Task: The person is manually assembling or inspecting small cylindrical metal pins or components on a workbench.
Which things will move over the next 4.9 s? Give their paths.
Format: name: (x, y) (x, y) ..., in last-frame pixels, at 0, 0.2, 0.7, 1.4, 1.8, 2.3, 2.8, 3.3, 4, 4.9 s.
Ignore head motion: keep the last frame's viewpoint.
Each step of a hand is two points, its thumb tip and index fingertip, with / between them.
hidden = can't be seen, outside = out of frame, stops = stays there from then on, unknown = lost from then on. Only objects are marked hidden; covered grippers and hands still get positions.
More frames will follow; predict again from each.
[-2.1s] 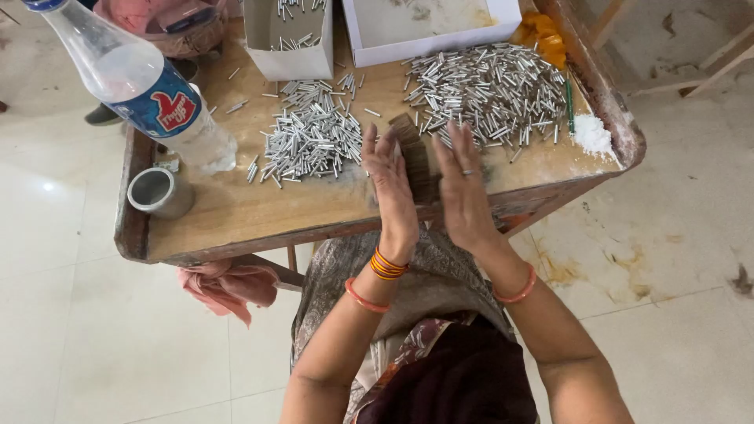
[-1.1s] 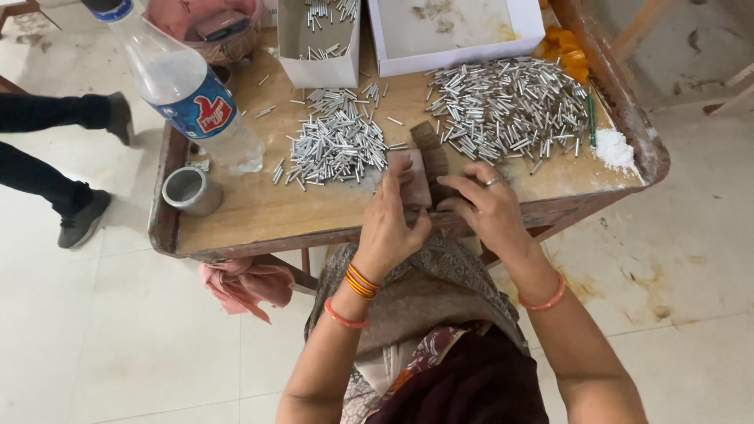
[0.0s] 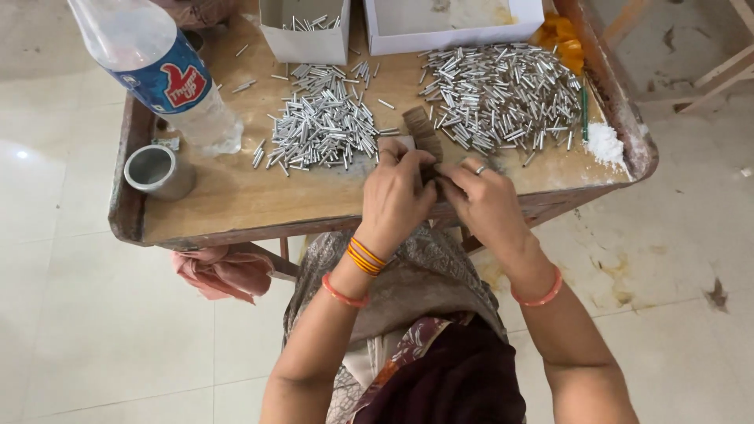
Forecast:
small silver metal tube: hidden hidden hidden hidden hidden hidden hidden (425, 235) (421, 242) (410, 248)
left hand: (428, 184)/(427, 158) (430, 184)/(432, 162) (435, 183)/(430, 171) (434, 236)/(426, 205) (429, 227)/(409, 199) (377, 203)/(374, 195) (348, 172)/(343, 161) (420, 240)/(399, 212) (408, 240)/(374, 226) (399, 248)/(358, 226)
right hand: (442, 182)/(439, 167) (441, 181)/(441, 172) (467, 175)/(471, 168) (464, 220)/(468, 213) (436, 247)/(450, 219) (464, 193)/(462, 194) (472, 180)/(472, 179) (443, 229)/(440, 227) (428, 248)/(429, 233) (423, 251)/(417, 243)

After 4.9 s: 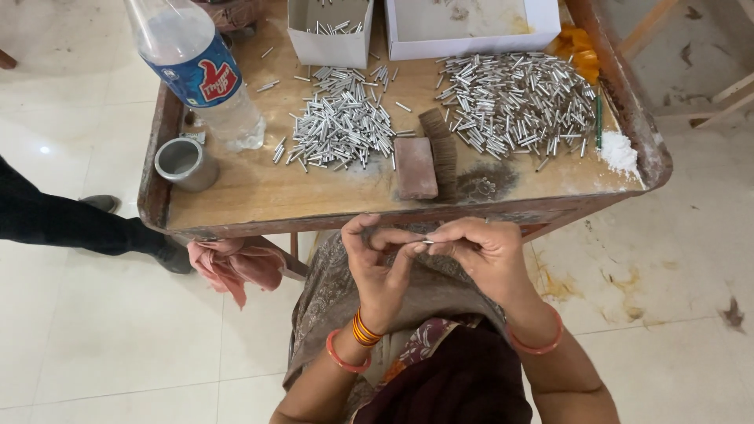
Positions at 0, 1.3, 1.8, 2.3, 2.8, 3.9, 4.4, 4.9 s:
left hand: (415, 241)/(377, 217) (443, 180)/(448, 162) (455, 184)/(452, 169) (454, 199)/(449, 158) (460, 234)/(444, 193) (357, 158)/(351, 154) (441, 231)/(433, 207) (435, 236)/(398, 211)
right hand: (439, 245)/(435, 236) (473, 187)/(473, 173) (462, 187)/(465, 177) (493, 204)/(495, 185) (474, 226)/(477, 218) (495, 181)/(494, 179) (464, 222)/(463, 220) (453, 230)/(456, 227)

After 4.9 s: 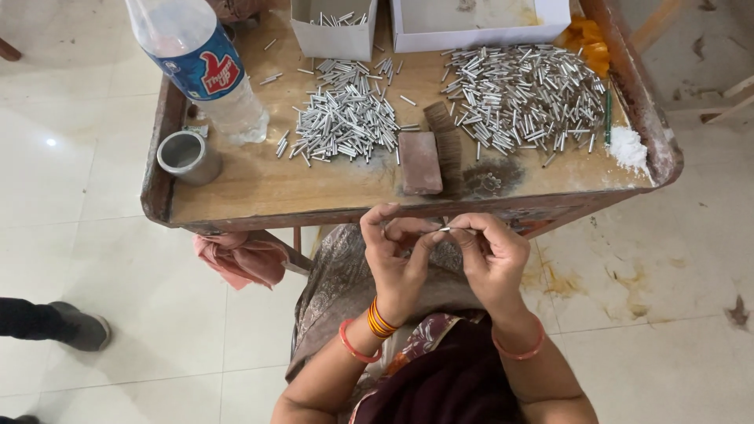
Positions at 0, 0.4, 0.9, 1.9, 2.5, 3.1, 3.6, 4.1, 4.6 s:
small silver metal tube: (444, 230) (435, 231) (426, 236) hidden hidden hidden hidden hidden hidden
left hand: (435, 232)/(397, 207) (421, 230)/(387, 213) (414, 236)/(378, 212) (448, 196)/(439, 144) (450, 184)/(457, 162) (460, 195)/(456, 158) (436, 218)/(429, 193) (441, 229)/(425, 197) (334, 172)/(332, 165)
right hand: (453, 226)/(457, 224) (444, 242)/(446, 203) (435, 249)/(432, 220) (509, 173)/(503, 139) (469, 183)/(468, 174) (498, 191)/(501, 180) (485, 208)/(490, 204) (450, 246)/(458, 225) (503, 178)/(503, 176)

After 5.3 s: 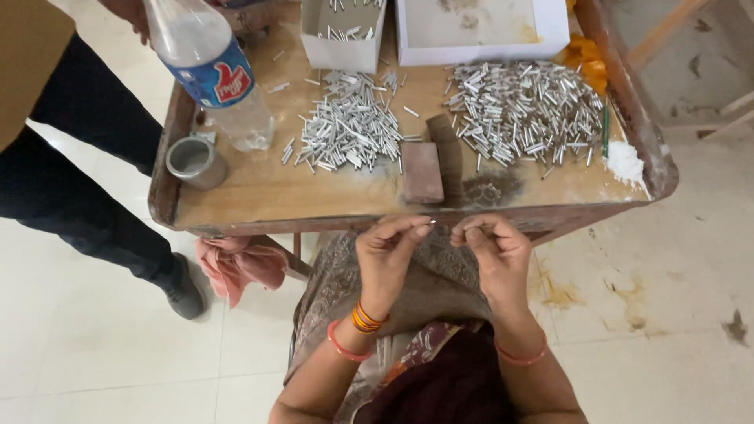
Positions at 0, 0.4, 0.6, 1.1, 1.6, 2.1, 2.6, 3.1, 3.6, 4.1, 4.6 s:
small silver metal tube: (431, 223) (446, 244) (447, 243) (438, 243) (435, 249) (426, 250) (442, 231) hidden hidden hidden hidden
left hand: (424, 230)/(423, 220) (440, 248)/(407, 215) (439, 246)/(399, 218) (425, 242)/(390, 224) (427, 250)/(383, 222) (420, 250)/(379, 225) (423, 231)/(406, 215) (455, 201)/(448, 156) (450, 196)/(455, 178) (460, 205)/(456, 172) (442, 220)/(437, 206)
right hand: (471, 228)/(469, 224) (460, 242)/(458, 236) (457, 242)/(459, 237) (445, 256)/(446, 227) (443, 255)/(438, 244) (437, 254)/(434, 244) (469, 225)/(463, 214) (505, 179)/(508, 141) (465, 198)/(466, 187) (492, 196)/(498, 186) (489, 209)/(493, 202)

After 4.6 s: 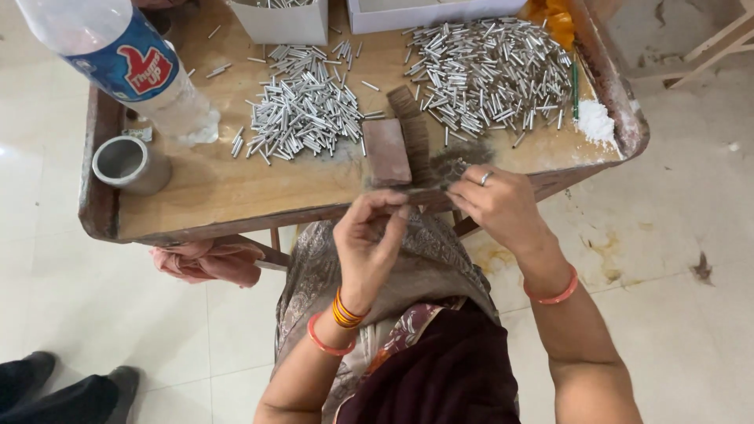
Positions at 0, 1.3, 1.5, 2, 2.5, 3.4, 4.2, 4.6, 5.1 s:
small silver metal tube: hidden hidden hidden (414, 230) (417, 235) (405, 244) (391, 237) (406, 241) hidden
left hand: (405, 214)/(399, 201) (332, 164)/(328, 159) (335, 164)/(332, 161) (409, 235)/(386, 206) (407, 236)/(367, 218) (394, 246)/(353, 218) (385, 238)/(348, 215) (395, 235)/(371, 219) (423, 202)/(406, 151)
right hand: (453, 197)/(456, 190) (454, 171)/(453, 169) (452, 173)/(450, 172) (433, 225)/(430, 222) (425, 231)/(428, 227) (411, 254)/(407, 232) (399, 253)/(405, 213) (426, 231)/(422, 222) (439, 200)/(447, 159)

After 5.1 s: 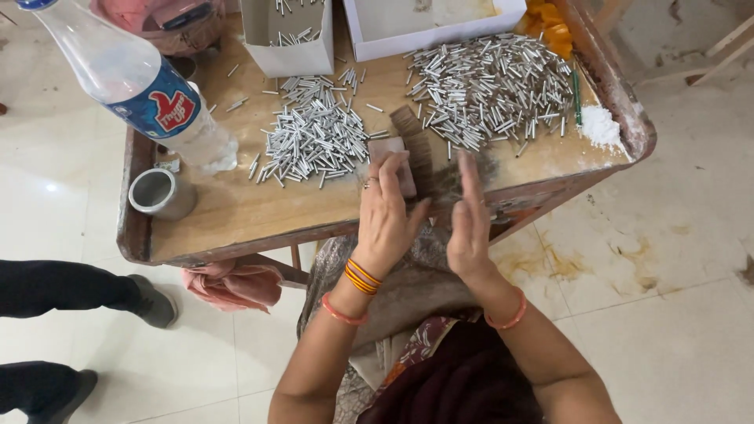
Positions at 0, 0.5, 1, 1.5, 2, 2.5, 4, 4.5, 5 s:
small silver metal tube: hidden hidden hidden hidden hidden hidden (415, 227) (414, 233) (400, 238)
left hand: (424, 201)/(402, 151) (402, 181)/(401, 161) (419, 167)/(418, 144) (421, 168)/(416, 157) (412, 209)/(391, 177) (427, 222)/(399, 184) (409, 233)/(385, 204) (403, 236)/(363, 217) (394, 240)/(352, 220)
right hand: (439, 198)/(445, 157) (437, 181)/(437, 168) (431, 163)/(428, 151) (450, 163)/(453, 157) (462, 199)/(464, 181) (439, 231)/(439, 224) (429, 224)/(428, 222) (420, 229)/(423, 222) (408, 245)/(404, 231)

